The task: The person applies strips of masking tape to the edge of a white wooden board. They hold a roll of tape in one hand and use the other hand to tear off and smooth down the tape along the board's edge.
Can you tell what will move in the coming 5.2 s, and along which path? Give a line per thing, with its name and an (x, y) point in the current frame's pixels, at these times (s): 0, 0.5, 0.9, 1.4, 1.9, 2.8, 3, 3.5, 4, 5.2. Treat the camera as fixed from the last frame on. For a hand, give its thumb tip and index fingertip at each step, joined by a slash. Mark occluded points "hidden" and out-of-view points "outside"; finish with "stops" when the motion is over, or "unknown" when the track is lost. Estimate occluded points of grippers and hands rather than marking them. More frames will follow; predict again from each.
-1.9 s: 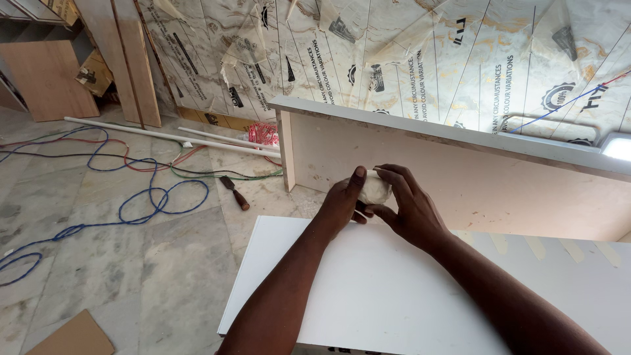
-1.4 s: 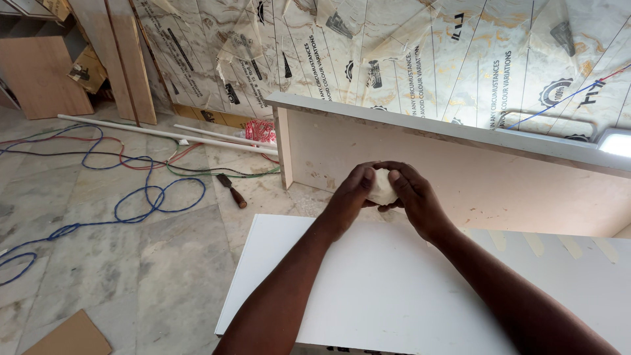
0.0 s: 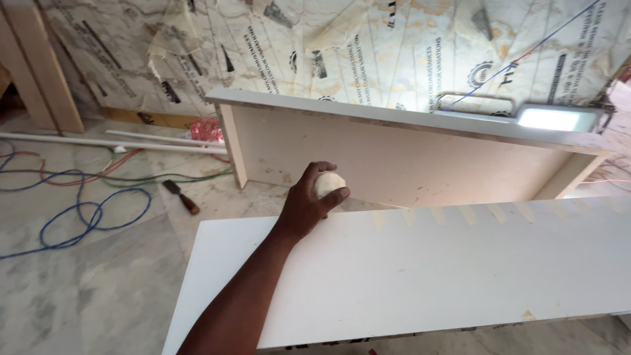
ball of masking tape: (329, 186) (331, 189) (332, 188) (334, 189) (334, 190) (334, 188) (335, 188) (336, 189) (337, 190) (352, 200)
strip of masking tape: (379, 220) (379, 220) (379, 220) hidden hidden hidden hidden (385, 213) (382, 199) (382, 173)
left hand: (349, 192)/(335, 174) (351, 193)/(339, 175) (351, 191)/(340, 170) (352, 192)/(342, 173) (353, 192)/(341, 173) (353, 191)/(342, 173) (354, 190)/(342, 172) (354, 190)/(343, 173) (356, 191)/(344, 174) (365, 220)/(352, 171)
right hand: (451, 332)/(441, 332) outside (417, 321)/(396, 306) (386, 224)/(391, 229) (388, 218)/(387, 218) (387, 222)/(391, 225) (381, 219)/(389, 215) (386, 227)/(387, 212) (382, 185)/(381, 187) (397, 162)/(394, 168)

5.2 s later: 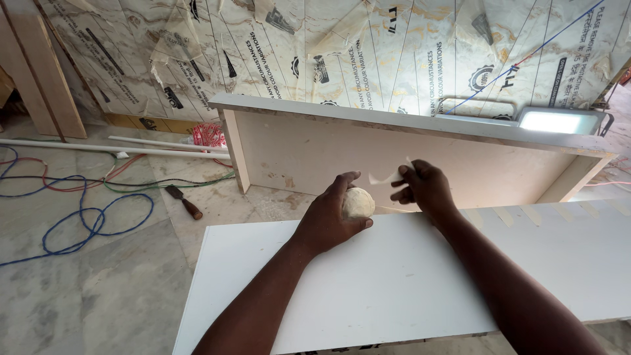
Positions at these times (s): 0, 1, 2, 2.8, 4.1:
ball of masking tape: (358, 204) (344, 193) (341, 193) (337, 190) (343, 196)
strip of masking tape: (386, 177) (368, 173) (365, 180) hidden hidden
left hand: (371, 224)/(357, 175) (364, 212)/(348, 156) (361, 207)/(340, 176) (347, 190)/(338, 183) (355, 188)/(350, 183)
right hand: (402, 166)/(398, 172) (386, 169)/(373, 170) (374, 179)/(365, 182) (358, 203)/(354, 194) (357, 201)/(349, 177)

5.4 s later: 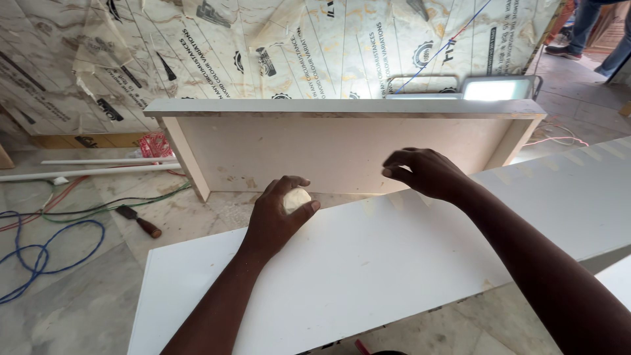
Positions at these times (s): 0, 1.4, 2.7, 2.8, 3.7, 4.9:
ball of masking tape: (296, 202) (309, 204) (339, 187) (340, 187) (330, 182) (275, 170)
strip of masking tape: (369, 207) hidden (367, 188) (364, 186) (357, 161) (285, 152)
left hand: (318, 206)/(305, 188) (332, 215)/(315, 189) (357, 191)/(348, 174) (359, 193)/(352, 177) (328, 164)/(336, 164) (254, 145)/(276, 151)
right hand: (388, 173)/(391, 172) (379, 206)/(382, 207) (375, 177)/(374, 176) (371, 174)/(368, 174) (372, 144)/(372, 144) (323, 174)/(316, 172)

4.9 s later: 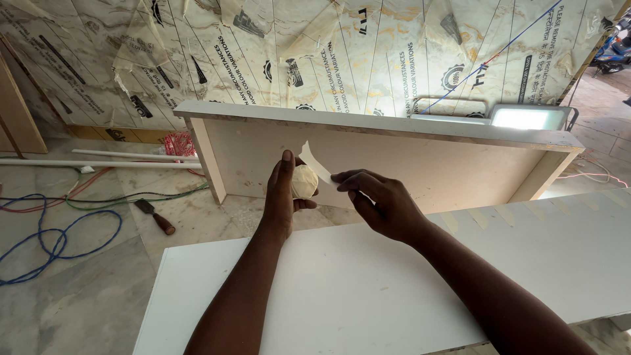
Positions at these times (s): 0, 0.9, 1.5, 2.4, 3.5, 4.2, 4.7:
ball of masking tape: (302, 181) (295, 182) (289, 181) (297, 187) (303, 176) (305, 175) (318, 181)
strip of masking tape: (315, 165) (310, 181) (313, 194) (314, 181) (320, 183) (324, 190) (332, 194)
left hand: (286, 155)/(304, 163) (293, 160)/(296, 160) (274, 153)/(286, 161) (293, 157)/(297, 167) (287, 155)/(300, 156) (293, 157)/(300, 156) (299, 158)/(313, 163)
right hand: (352, 191)/(345, 188) (346, 211)/(335, 206) (347, 202)/(339, 198) (344, 199)/(341, 194) (340, 218)/(332, 208) (339, 194)/(339, 203) (338, 190)/(341, 197)

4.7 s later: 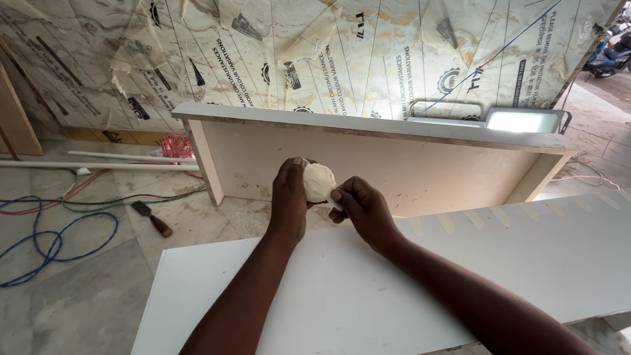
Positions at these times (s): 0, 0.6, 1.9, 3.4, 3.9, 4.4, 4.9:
ball of masking tape: (317, 182) (319, 187) (333, 195) (350, 209) (357, 219) stops
left hand: (298, 160)/(311, 165) (300, 163)/(310, 162) (326, 172)/(328, 159) (370, 222)/(348, 188) (372, 235)/(364, 201) (372, 237)/(368, 202) (373, 238)/(369, 203)
right hand: (337, 191)/(339, 198) (325, 213)/(332, 175) (326, 210)/(325, 188) (364, 170)/(359, 170) (425, 227)/(427, 232) stops

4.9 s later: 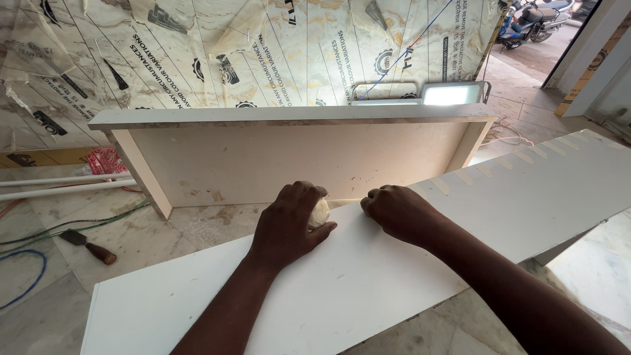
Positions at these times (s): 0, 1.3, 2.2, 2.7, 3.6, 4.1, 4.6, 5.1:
ball of masking tape: (315, 212) (319, 212) (318, 214) (320, 184) (331, 190) (329, 188) (308, 183) (297, 184)
strip of masking tape: hidden hidden hidden (384, 211) (366, 196) (362, 169) (302, 149) (302, 170)
left hand: (331, 228)/(321, 194) (334, 228)/(324, 193) (334, 228)/(324, 195) (342, 182)/(319, 164) (352, 197)/(333, 174) (345, 201)/(326, 172) (326, 193)/(289, 158) (315, 192)/(281, 142)
right hand: (380, 208)/(380, 210) (374, 212)/(382, 210) (373, 210)/(382, 208) (374, 219)/(375, 212) (373, 192)/(376, 189) (368, 165)/(362, 165) (340, 161)/(335, 160) (328, 177)/(325, 176)

